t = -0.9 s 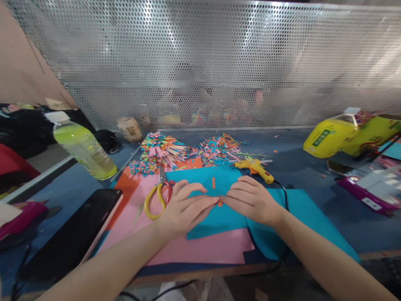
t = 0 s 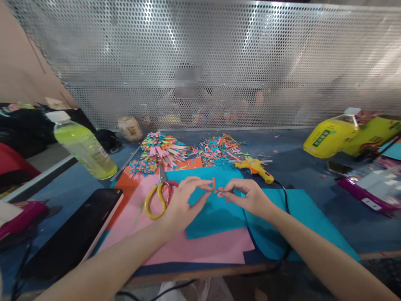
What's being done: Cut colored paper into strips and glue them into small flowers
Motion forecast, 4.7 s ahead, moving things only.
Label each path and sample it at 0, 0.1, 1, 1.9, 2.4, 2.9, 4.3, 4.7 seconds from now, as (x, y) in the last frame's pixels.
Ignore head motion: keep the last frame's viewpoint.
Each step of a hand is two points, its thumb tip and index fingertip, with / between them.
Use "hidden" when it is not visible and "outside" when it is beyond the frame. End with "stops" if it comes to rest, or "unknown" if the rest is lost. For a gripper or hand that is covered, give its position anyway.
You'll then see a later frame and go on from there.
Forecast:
left hand: (207, 194)/(212, 185) (207, 192)/(211, 180) (213, 196)/(213, 187) (214, 193)/(212, 184) (214, 197)/(213, 187) stops

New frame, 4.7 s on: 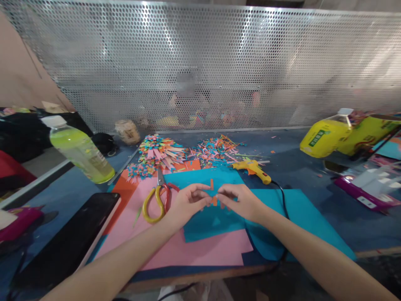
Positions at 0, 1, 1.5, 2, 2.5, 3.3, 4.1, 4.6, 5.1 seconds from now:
small orange paper flower: (215, 201) (217, 201) (216, 202) (217, 202) (217, 197) (218, 190) (214, 194) stops
left hand: (214, 198)/(212, 189) (213, 199)/(212, 190) (213, 199)/(212, 191) (214, 201)/(212, 192) (210, 203)/(216, 200) (204, 193)/(206, 184) (213, 198)/(208, 181) (212, 200)/(209, 181) (213, 202)/(211, 182)

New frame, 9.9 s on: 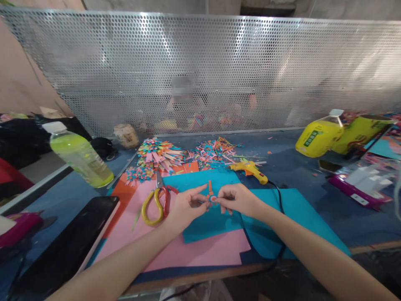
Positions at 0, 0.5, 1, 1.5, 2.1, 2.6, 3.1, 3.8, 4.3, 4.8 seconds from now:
left hand: (210, 205)/(209, 185) (211, 205)/(210, 185) (210, 204)/(209, 185) (213, 205)/(209, 185) (204, 198)/(200, 177) (208, 199)/(206, 175) (207, 199)/(209, 177) (205, 198)/(203, 171) (208, 199)/(206, 173) (207, 199)/(213, 177)
right hand: (215, 200)/(221, 206) (214, 201)/(220, 207) (215, 200)/(221, 206) (214, 201)/(220, 207) (214, 198)/(219, 203) (215, 196)/(214, 201) stops

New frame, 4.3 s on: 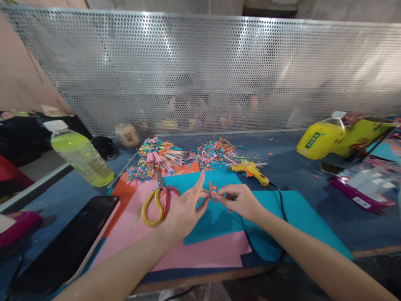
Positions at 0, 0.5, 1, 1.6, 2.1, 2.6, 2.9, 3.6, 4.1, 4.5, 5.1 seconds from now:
left hand: (209, 200)/(208, 174) (208, 200)/(214, 178) (209, 201)/(222, 184) (208, 200)/(221, 182) (208, 201)/(220, 181) (208, 201)/(217, 180) (204, 199)/(202, 169) (210, 202)/(215, 180) (209, 201)/(212, 180) (208, 201)/(211, 181) (208, 201)/(216, 182)
right hand: (215, 196)/(215, 202) (214, 198)/(215, 204) (214, 198)/(217, 207) (215, 200)/(218, 207) (215, 201)/(221, 210) (215, 199)/(219, 207) (215, 195)/(219, 206) (215, 198)/(220, 208) (215, 197)/(220, 208) (217, 198)/(221, 208) (215, 199)/(220, 211)

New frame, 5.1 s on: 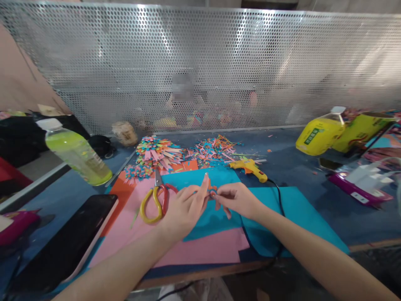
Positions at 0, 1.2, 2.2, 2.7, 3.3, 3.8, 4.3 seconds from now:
small orange paper flower: (212, 193) (215, 189) (219, 195) (220, 193) (219, 196) (218, 196) (213, 202)
left hand: (206, 198)/(214, 179) (201, 194)/(194, 168) (209, 204)/(211, 203) (236, 269)/(235, 267) (245, 298)/(252, 260) (208, 200)/(214, 193) (213, 202)/(210, 186)
right hand: (213, 196)/(218, 208) (215, 189)/(215, 198) (220, 197)/(225, 204) (220, 196)/(225, 201) (219, 199)/(224, 204) (220, 199)/(224, 203) (218, 204)/(217, 210)

